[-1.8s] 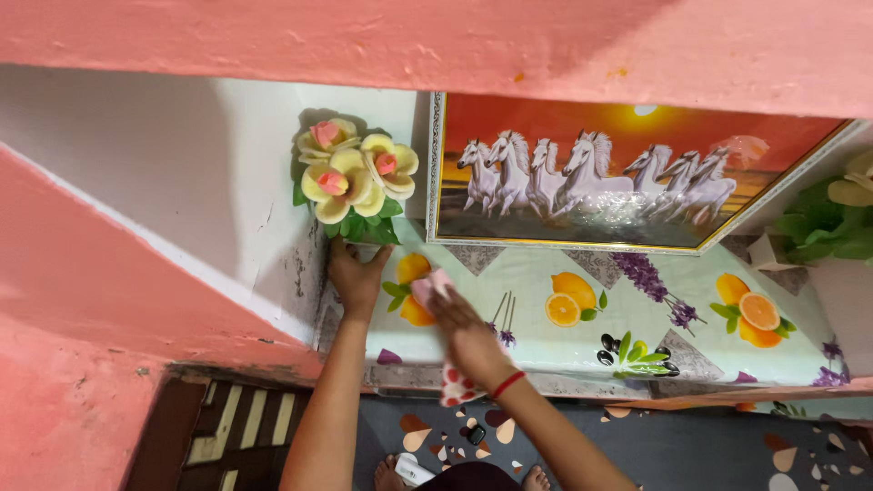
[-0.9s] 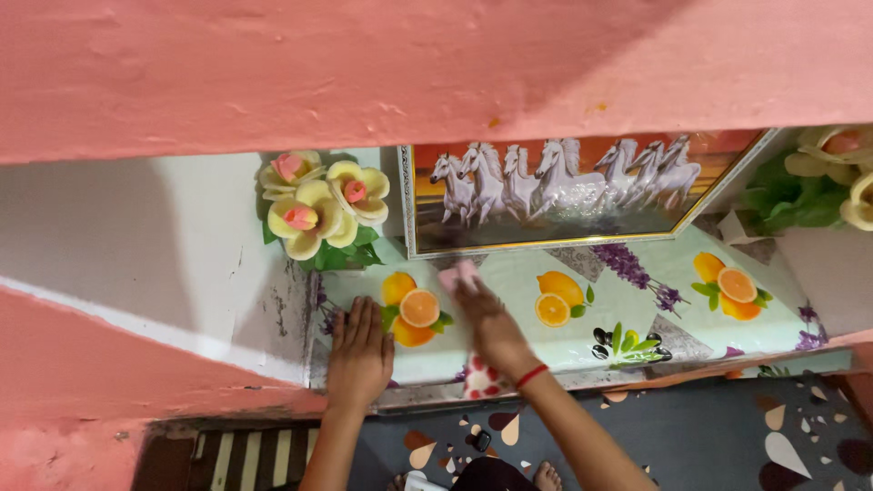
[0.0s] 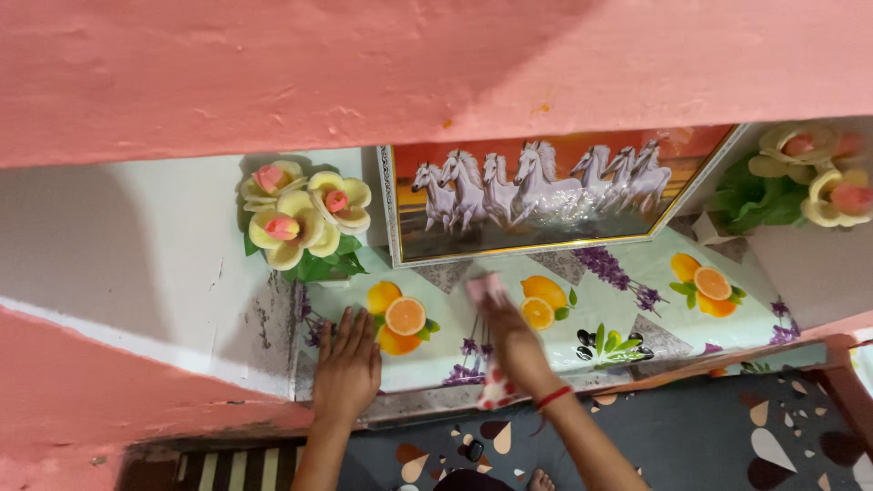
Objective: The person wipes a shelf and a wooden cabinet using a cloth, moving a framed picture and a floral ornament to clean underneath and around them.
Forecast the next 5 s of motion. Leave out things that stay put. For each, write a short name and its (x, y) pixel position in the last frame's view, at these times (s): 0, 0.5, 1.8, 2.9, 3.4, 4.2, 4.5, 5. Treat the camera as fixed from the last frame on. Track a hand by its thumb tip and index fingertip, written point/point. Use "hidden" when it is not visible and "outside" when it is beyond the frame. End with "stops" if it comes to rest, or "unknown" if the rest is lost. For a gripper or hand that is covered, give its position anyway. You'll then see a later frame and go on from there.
pink patterned cloth: (488, 314) (438, 325) (592, 292) (682, 336) (669, 352) (660, 273) (675, 252) (699, 249)
yellow artificial flowers in white pot: (788, 184) (788, 184) (788, 184) (794, 182) (781, 234) (715, 227) (709, 226) (710, 221)
left hand: (374, 345)/(367, 316) (375, 346)/(367, 316) (375, 348)/(374, 318) (726, 246)/(702, 203) (661, 275)/(651, 257) (616, 292)/(604, 269) stops
right hand: (511, 339)/(483, 300) (457, 347)/(433, 307) (596, 304)/(583, 266) (695, 310)/(683, 275) (667, 312)/(656, 293) (668, 266)/(657, 237) (678, 258)/(671, 228) (704, 252)/(713, 220)

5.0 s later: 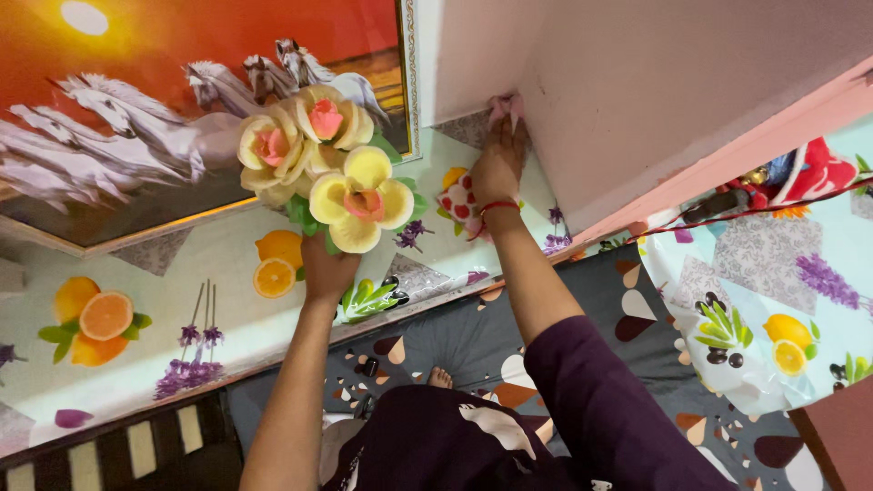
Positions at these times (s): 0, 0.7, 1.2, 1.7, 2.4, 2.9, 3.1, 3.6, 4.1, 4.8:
pink patterned cloth: (488, 157) (548, 300) (464, 282) (552, 257) (453, 200) (466, 270) (507, 178) (500, 157) (499, 132) (499, 184)
right hand: (494, 160)/(500, 119) (563, 307)/(568, 272) (393, 270)/(398, 233) (549, 286)/(558, 258) (449, 231)/(442, 208) (423, 252)/(407, 229) (494, 202)/(485, 163) (488, 187)/(478, 149) (494, 176)/(491, 134) (486, 224)/(481, 188)

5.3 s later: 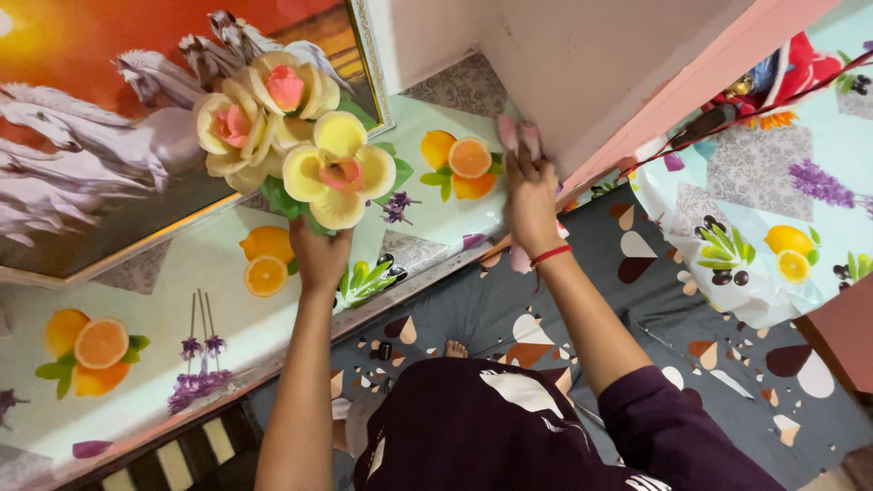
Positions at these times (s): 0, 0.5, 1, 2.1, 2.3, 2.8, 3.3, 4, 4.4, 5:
pink patterned cloth: (520, 153) (491, 196) (537, 180) (540, 179) (489, 178) (434, 172) (329, 238) (351, 249) (487, 181) (507, 174)
yellow artificial flowers in white pot: (297, 147) (296, 145) (372, 96) (489, 15) (503, 19) stops
left hand: (351, 215)/(333, 197) (357, 211)/(337, 196) (415, 173)/(396, 149) (474, 98)/(440, 48) (448, 154)/(415, 112) (353, 295)/(307, 251) (358, 310)/(308, 254) stops
right hand: (513, 196)/(502, 154) (500, 237)/(481, 199) (545, 217)/(531, 178) (545, 212)/(529, 175) (499, 215)/(475, 179) (448, 202)/(422, 175) (369, 275)/(334, 253) (394, 284)/(364, 254) (487, 220)/(469, 181) (494, 210)/(473, 181)

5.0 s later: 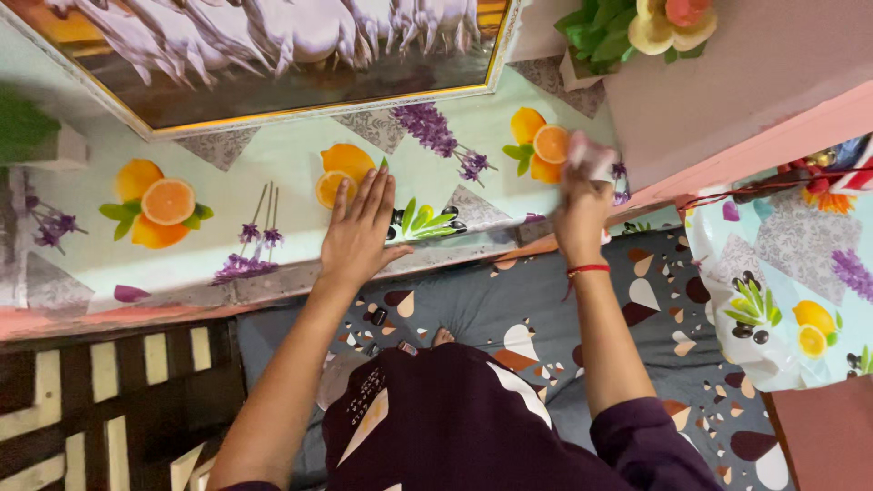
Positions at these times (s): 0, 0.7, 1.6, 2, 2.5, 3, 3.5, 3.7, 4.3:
pink patterned cloth: (589, 166) (594, 162) (410, 196) (516, 157) (465, 158) (331, 232) (271, 211) (295, 211) (224, 249)
left hand: (410, 252)/(388, 178) (407, 254)/(386, 178) (407, 248)/(386, 176) (408, 252)/(386, 178) (400, 253)/(383, 178) (284, 272)/(181, 242) (283, 267)/(151, 290) (284, 267)/(159, 290) (283, 268)/(169, 291)
right hand: (563, 198)/(555, 164) (572, 190)/(568, 164) (428, 234)/(410, 204) (509, 168)/(502, 131) (466, 172)/(447, 137) (365, 247)/(330, 228) (293, 234)/(264, 218) (329, 237)/(286, 215) (268, 269)/(218, 259)

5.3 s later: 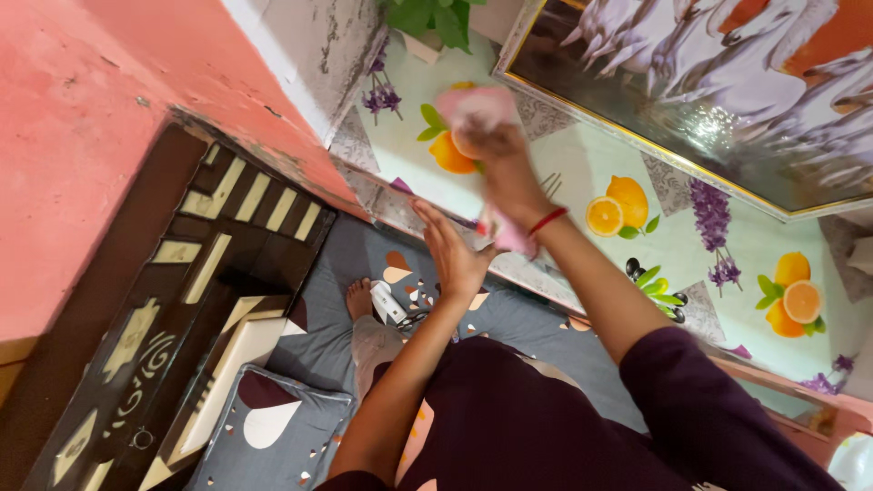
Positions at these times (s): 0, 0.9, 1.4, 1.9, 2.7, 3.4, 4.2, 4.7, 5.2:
pink patterned cloth: (484, 134) (396, 189) (377, 145) (370, 162) (515, 214) (530, 197) (721, 324) (802, 377) (684, 393)
left hand: (499, 242)/(419, 205) (492, 250)/(468, 219) (462, 254)/(457, 236) (446, 259)/(444, 244) (455, 253)/(416, 201) (485, 235)/(415, 204) (466, 227)/(407, 203) (446, 240)/(418, 222) (602, 362)/(598, 333)
right hand: (485, 168)/(463, 133) (429, 215)/(390, 192) (389, 171)/(359, 138) (374, 193)/(348, 148) (508, 249)/(521, 206) (512, 256)/(530, 208) (716, 350)/(748, 318) (795, 400)/(834, 376) (700, 417)/(701, 394)

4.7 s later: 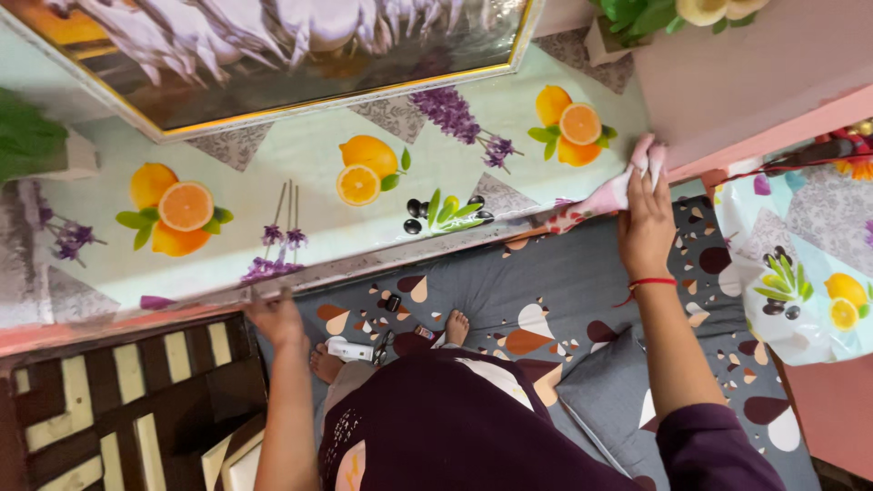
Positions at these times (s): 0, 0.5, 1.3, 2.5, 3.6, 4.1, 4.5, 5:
pink patterned cloth: (617, 187) (552, 267) (413, 374) outside outside outside hidden hidden
left hand: (289, 287)/(258, 288) (469, 294)/(459, 268) (413, 384)/(403, 354) outside outside outside unknown
right hand: (629, 208)/(633, 169) (574, 277)/(566, 257) (461, 379)/(443, 333) outside outside outside outside unknown

